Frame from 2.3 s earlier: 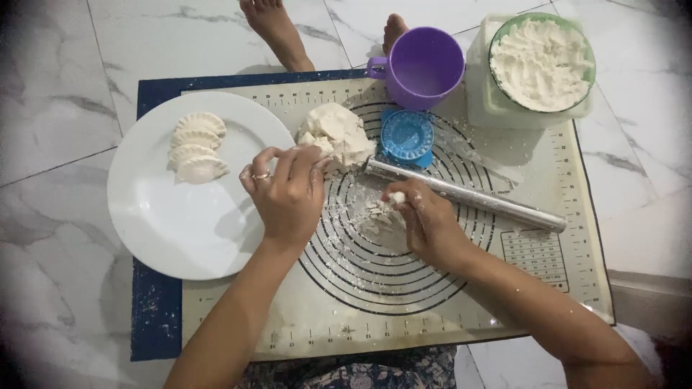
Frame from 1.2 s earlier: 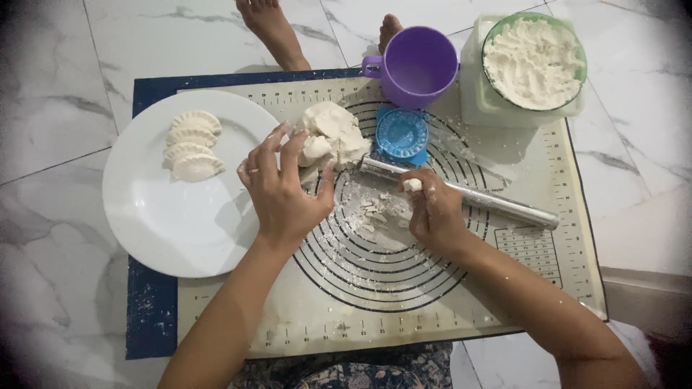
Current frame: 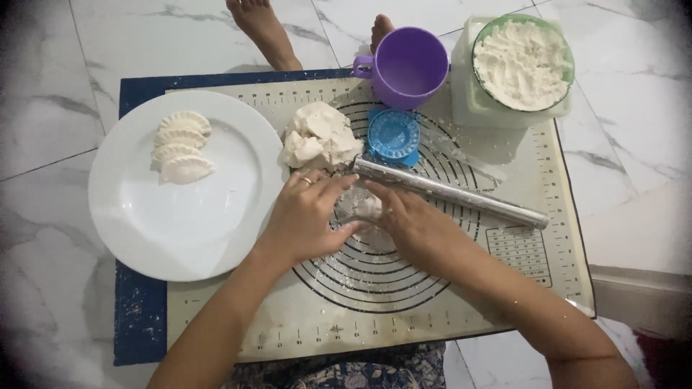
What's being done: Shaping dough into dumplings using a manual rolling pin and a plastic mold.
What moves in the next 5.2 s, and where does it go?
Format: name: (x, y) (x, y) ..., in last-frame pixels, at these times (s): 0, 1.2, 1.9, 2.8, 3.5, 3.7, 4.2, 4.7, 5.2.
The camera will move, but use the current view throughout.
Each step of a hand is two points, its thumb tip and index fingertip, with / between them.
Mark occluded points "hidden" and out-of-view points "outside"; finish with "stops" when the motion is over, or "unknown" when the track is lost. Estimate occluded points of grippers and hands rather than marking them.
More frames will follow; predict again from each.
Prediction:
left hand: (360, 223)/(358, 177) (362, 210)/(358, 196) (365, 209)/(357, 198) (342, 198)/(353, 198) (358, 228)/(359, 207) (358, 226)/(358, 208) (356, 216)/(356, 211) (357, 210)/(359, 206) (359, 218)/(357, 202)
right hand: (389, 214)/(370, 180) (388, 221)/(374, 201) (374, 216)/(369, 205) (368, 198)/(359, 191) (391, 227)/(377, 208) (382, 227)/(374, 214) (368, 220)/(365, 210) (368, 204)/(363, 202) (387, 208)/(374, 199)

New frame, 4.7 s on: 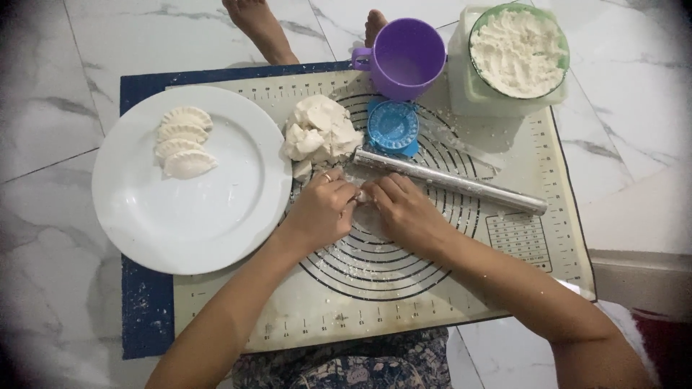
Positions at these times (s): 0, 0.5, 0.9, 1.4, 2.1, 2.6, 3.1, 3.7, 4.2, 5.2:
small piece of white dough: (362, 196) (369, 197) (369, 203) (368, 204) (373, 203) (371, 201) (365, 195) (355, 189) (350, 194) (347, 203)
left hand: (357, 199)/(359, 196) (359, 207)/(357, 192) (363, 206)/(361, 195) (363, 214)/(361, 193) (367, 209)/(361, 199) (365, 211)/(357, 182) (355, 205)/(356, 162) (346, 198)/(351, 161) (344, 193)/(343, 164) (338, 216)/(337, 198)
right hand: (368, 193)/(363, 191) (387, 196)/(373, 188) (386, 203)/(382, 202) (398, 218)/(383, 207) (389, 223)/(366, 197) (382, 216)/(361, 185) (370, 208)/(357, 181) (356, 197)/(351, 180) (360, 202)/(351, 190) (351, 216)/(349, 194)

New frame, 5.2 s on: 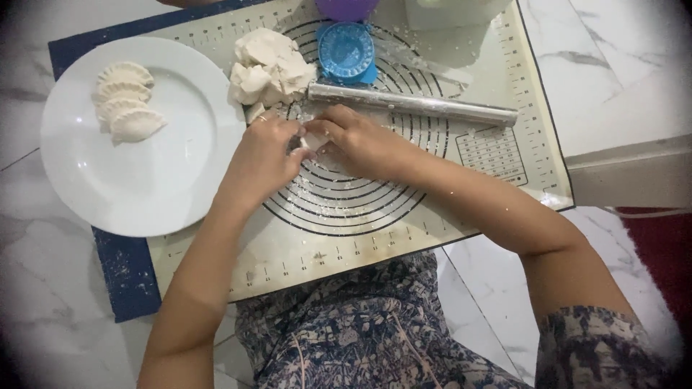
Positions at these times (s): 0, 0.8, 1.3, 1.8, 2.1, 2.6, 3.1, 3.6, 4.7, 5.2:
small piece of white dough: (313, 140) (313, 134) (317, 132) (332, 140) (320, 124) (295, 91) (293, 89) (289, 87) (261, 80) (253, 77)
left hand: (306, 155)/(302, 137) (302, 142)/(305, 135) (308, 142)/(306, 130) (325, 146)/(322, 139) (315, 130)/(311, 124) (289, 102)/(279, 95) (287, 101)/(274, 96) (283, 98)/(270, 94) (258, 81)/(246, 80) (254, 83)/(244, 80)
right hand: (318, 152)/(312, 129) (320, 132)/(313, 123) (337, 132)/(314, 118) (345, 139)/(334, 130) (347, 132)/(318, 112) (349, 129)/(330, 116) (349, 139)/(339, 143) (367, 137)/(360, 142) (299, 134)/(287, 136) (291, 173)/(281, 174)

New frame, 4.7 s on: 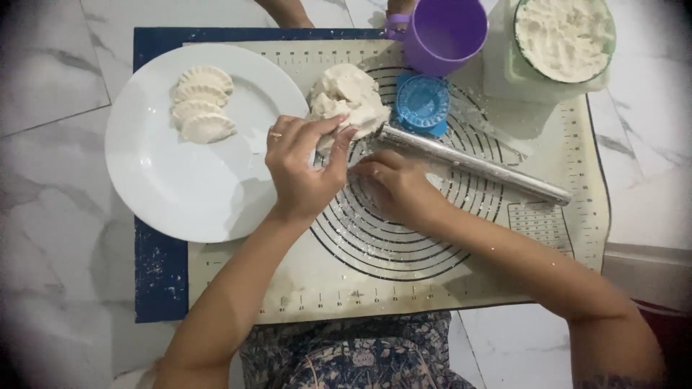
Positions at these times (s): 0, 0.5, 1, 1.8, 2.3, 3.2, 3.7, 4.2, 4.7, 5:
right hand: (367, 177)/(355, 176) (350, 215)/(340, 213) (374, 235)/(368, 236) (339, 210)/(332, 212) (372, 248)/(360, 248) (391, 237)/(384, 236) (372, 185)/(365, 182) (386, 210)/(375, 215) (436, 224)/(428, 226) (438, 230)/(430, 225)

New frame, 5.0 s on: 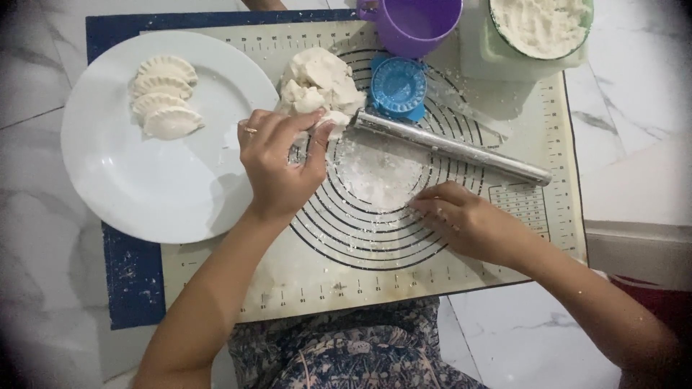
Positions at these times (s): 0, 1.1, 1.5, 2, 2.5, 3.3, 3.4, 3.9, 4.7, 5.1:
small piece of white dough: (334, 120) (378, 178) (378, 186) (366, 179) (370, 175) (370, 183) (369, 183) (368, 183) (356, 171) (360, 169)
left hand: (333, 119)/(322, 116) (374, 171)/(366, 165) (374, 178)/(368, 177) (353, 188)/(363, 174) (349, 179)/(349, 170) (362, 185)/(359, 180) (367, 183)/(362, 178) (357, 181)/(353, 167) (349, 170)/(347, 166) (354, 170)/(347, 166)
right hand: (424, 219)/(416, 213) (411, 205)/(407, 203) (396, 195)/(392, 195) (379, 198)/(377, 195) (384, 188)/(372, 187) (382, 192)/(375, 171) (376, 190)/(370, 176) (384, 188)/(375, 178) (372, 166)/(366, 162) (378, 169)/(365, 161)

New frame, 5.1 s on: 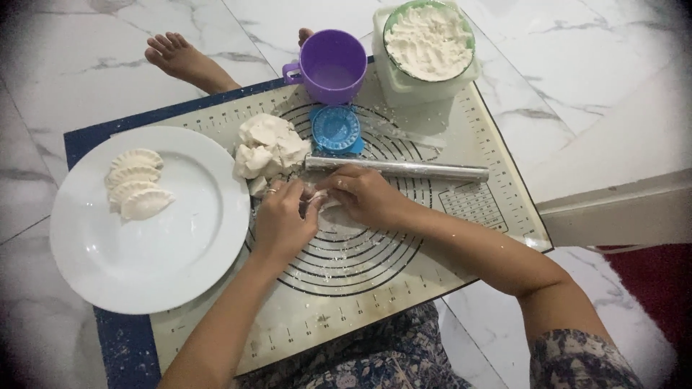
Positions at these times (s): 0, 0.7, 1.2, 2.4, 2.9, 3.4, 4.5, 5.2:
left hand: (316, 200)/(309, 198) (315, 208)/(311, 194) (311, 200)/(309, 196) (313, 201)/(309, 194) (308, 202)/(308, 193) (309, 198)/(303, 186) (326, 218)/(309, 191) (327, 210)/(311, 194)
right hand: (332, 192)/(319, 189) (331, 207)/(328, 194) (334, 198)/(333, 195) (340, 190)/(332, 181) (330, 200)/(320, 179) (362, 211)/(334, 192) (338, 220)/(325, 193) (341, 212)/(335, 195)

